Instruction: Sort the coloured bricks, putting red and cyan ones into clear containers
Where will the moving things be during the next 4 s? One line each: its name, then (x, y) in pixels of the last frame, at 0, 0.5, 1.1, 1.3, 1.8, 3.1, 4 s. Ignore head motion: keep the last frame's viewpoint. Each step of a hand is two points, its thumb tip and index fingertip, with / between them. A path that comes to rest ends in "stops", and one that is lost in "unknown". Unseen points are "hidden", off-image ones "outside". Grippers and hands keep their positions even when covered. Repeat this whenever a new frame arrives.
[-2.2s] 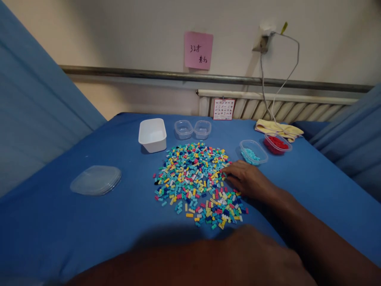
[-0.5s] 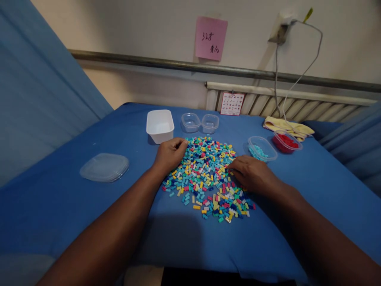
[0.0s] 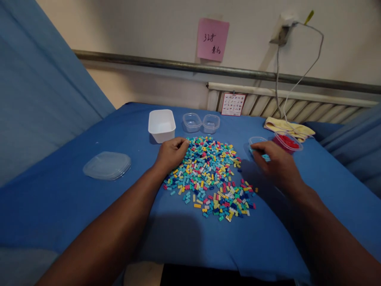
right hand: (254, 154)/(248, 149) (238, 168)/(230, 166) (232, 181)/(223, 178) (229, 182)/(223, 182) (228, 182)/(230, 187) (228, 182)/(221, 182) (223, 187)/(221, 188)

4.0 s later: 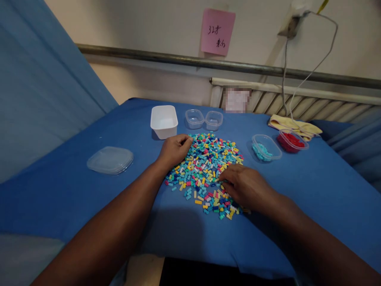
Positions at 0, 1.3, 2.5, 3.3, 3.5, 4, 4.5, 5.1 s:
right hand: (225, 184)/(222, 185) (235, 168)/(228, 168) (232, 172)/(226, 172) (274, 146)/(271, 142) (270, 147)/(266, 142) (221, 187)/(212, 191) (226, 187)/(222, 190) (207, 196)/(209, 198)

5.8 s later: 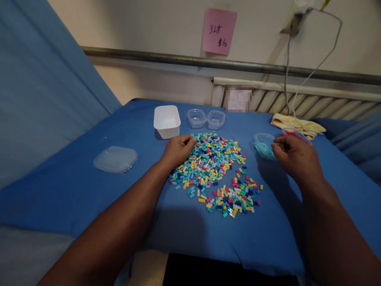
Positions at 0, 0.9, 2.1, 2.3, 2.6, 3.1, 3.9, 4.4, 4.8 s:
right hand: (273, 146)/(273, 142) (224, 175)/(220, 177) (228, 174)/(223, 176) (221, 176)/(218, 176) (221, 178)/(220, 181) (232, 166)/(229, 166) (212, 186)/(201, 181) (218, 184)/(214, 185) (210, 192)/(206, 195)

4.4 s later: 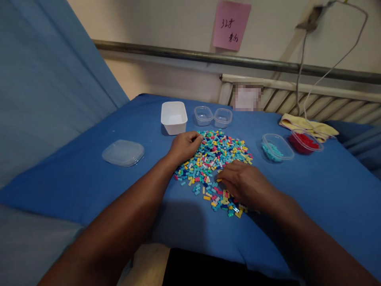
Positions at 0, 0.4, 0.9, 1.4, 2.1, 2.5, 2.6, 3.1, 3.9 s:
left hand: (202, 137)/(201, 144) (202, 137)/(200, 145) (203, 137)/(200, 145) (202, 136)/(200, 142) (202, 137)/(201, 143) (203, 138)/(202, 144) (202, 138)/(202, 144) (201, 141)/(201, 144) (208, 159)/(207, 162)
right hand: (223, 181)/(219, 182) (215, 189)/(211, 192) (218, 188)/(216, 190) (279, 142)/(276, 137) (229, 172)/(222, 171) (212, 194)/(205, 196) (214, 194)/(205, 192) (211, 192)/(208, 195) (281, 146)/(277, 143)

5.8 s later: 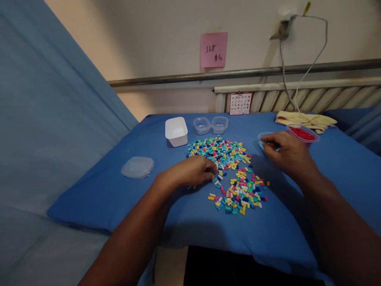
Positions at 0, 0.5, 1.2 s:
left hand: (212, 174)/(217, 175) (215, 167)/(219, 165) (214, 162)/(216, 164)
right hand: (265, 145)/(259, 142) (273, 141)/(270, 137) (226, 183)/(222, 185)

